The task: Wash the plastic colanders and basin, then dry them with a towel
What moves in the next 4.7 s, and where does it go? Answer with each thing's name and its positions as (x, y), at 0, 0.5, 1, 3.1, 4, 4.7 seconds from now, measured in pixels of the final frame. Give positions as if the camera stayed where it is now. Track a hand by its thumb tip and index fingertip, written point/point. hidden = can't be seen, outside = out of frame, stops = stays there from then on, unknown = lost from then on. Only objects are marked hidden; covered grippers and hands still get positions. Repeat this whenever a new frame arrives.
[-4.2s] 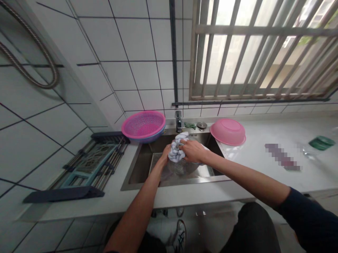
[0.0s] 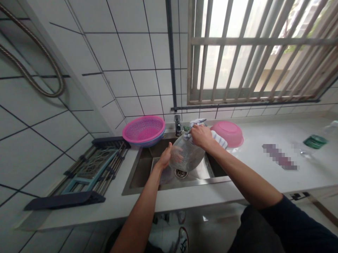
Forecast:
clear plastic colander: (186, 153) (182, 142) (179, 132) (183, 139) (188, 146) (193, 148)
white striped towel: (210, 134) (179, 148) (181, 163) (183, 159) (213, 128) (179, 144)
right hand: (195, 134)/(193, 134) (168, 158)/(166, 156) (184, 172)/(181, 174) (186, 171)/(180, 168) (212, 127)/(212, 123) (182, 156)/(175, 145)

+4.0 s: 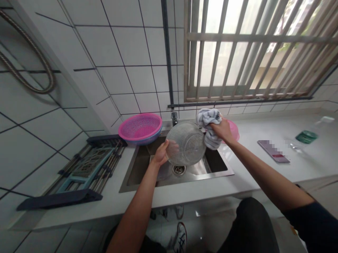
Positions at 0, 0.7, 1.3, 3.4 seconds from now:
clear plastic colander: (185, 143) (190, 145) (181, 145) (225, 119)
white striped towel: (210, 125) (175, 141) (196, 124) (217, 133)
left hand: (168, 139)/(172, 143) (174, 147)/(173, 146) (161, 144)/(166, 145) (177, 150)/(181, 143)
right hand: (209, 124)/(209, 120) (179, 153)/(172, 142) (195, 124)/(194, 122) (223, 123)/(221, 128)

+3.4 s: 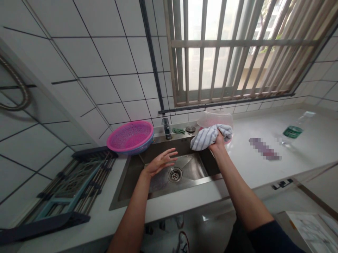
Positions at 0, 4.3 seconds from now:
clear plastic colander: (215, 122) (218, 130)
white striped towel: (209, 136) (180, 149)
right hand: (214, 126)/(213, 132) (180, 152)/(180, 148)

